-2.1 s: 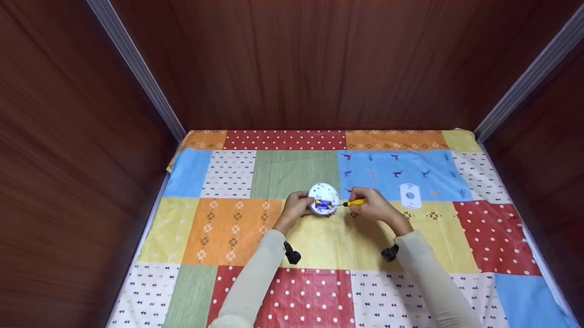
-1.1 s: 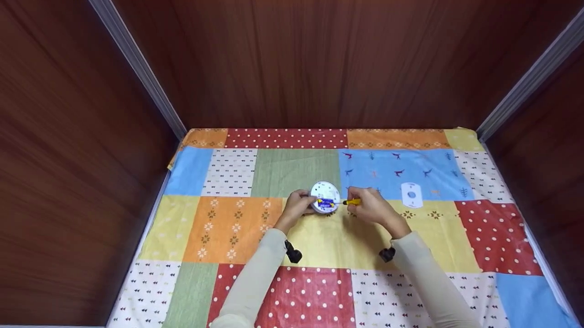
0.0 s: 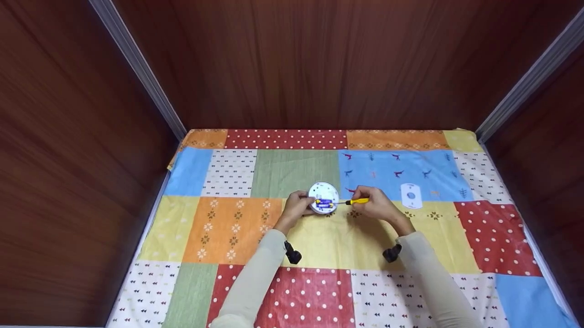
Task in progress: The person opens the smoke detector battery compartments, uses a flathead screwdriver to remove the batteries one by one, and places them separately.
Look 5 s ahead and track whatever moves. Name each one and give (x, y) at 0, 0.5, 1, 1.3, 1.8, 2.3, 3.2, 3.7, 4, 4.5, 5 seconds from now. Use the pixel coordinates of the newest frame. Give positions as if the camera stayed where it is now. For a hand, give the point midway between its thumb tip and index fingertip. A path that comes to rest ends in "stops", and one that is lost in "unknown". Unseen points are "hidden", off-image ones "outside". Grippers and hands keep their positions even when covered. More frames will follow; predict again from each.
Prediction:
purple and yellow battery: (324, 206) (324, 206) (324, 206) (324, 206) (323, 206) (326, 208) (328, 205) (326, 205) (329, 197) (326, 193) (324, 194)

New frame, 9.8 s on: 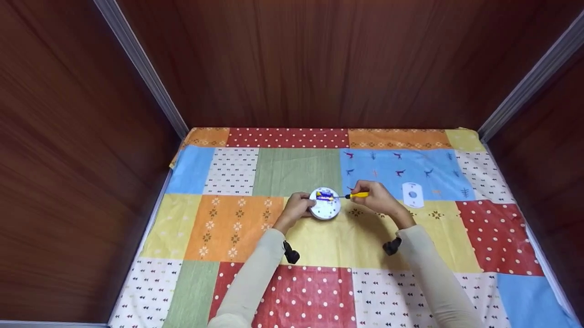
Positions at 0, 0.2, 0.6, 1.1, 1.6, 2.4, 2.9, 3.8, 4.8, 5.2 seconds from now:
yellow-handled flathead screwdriver: (352, 196) (353, 196) (354, 196) (355, 196) (356, 194) (361, 188) (366, 184) (377, 188) (377, 196) (378, 196)
right hand: (357, 196) (358, 196) (359, 196) (359, 196) (360, 193) (369, 188) (375, 187) (382, 189) (380, 194) (381, 194)

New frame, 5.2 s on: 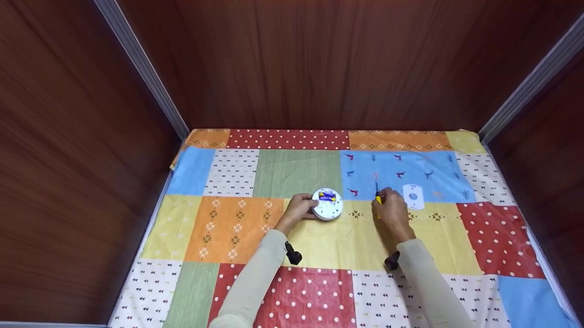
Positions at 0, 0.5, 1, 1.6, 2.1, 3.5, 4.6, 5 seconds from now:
right hand: (381, 196) (380, 191) (359, 183) (338, 182) (328, 185) (327, 191) (329, 189) (331, 185)

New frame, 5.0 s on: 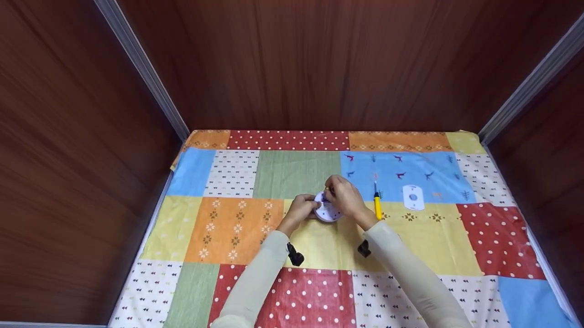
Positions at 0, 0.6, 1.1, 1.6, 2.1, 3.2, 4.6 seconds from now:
purple and yellow battery: (328, 191) (337, 185) (344, 179) (347, 176) (352, 173) (359, 171) (359, 181)
right hand: (331, 186) (337, 178) (343, 174) (345, 171) (353, 169) (361, 167) (363, 178)

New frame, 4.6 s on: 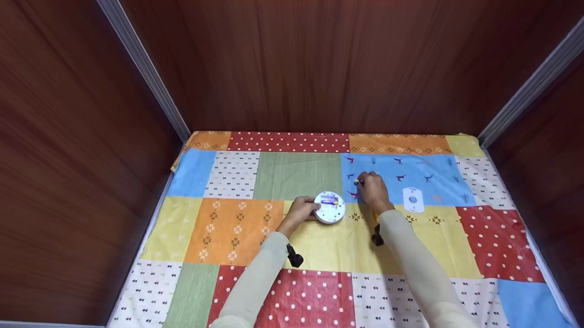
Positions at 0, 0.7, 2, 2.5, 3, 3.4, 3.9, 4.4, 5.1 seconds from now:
right hand: (363, 180) (363, 181) (366, 175) (360, 173) (352, 174) (345, 176) (341, 179) (336, 183) (334, 193)

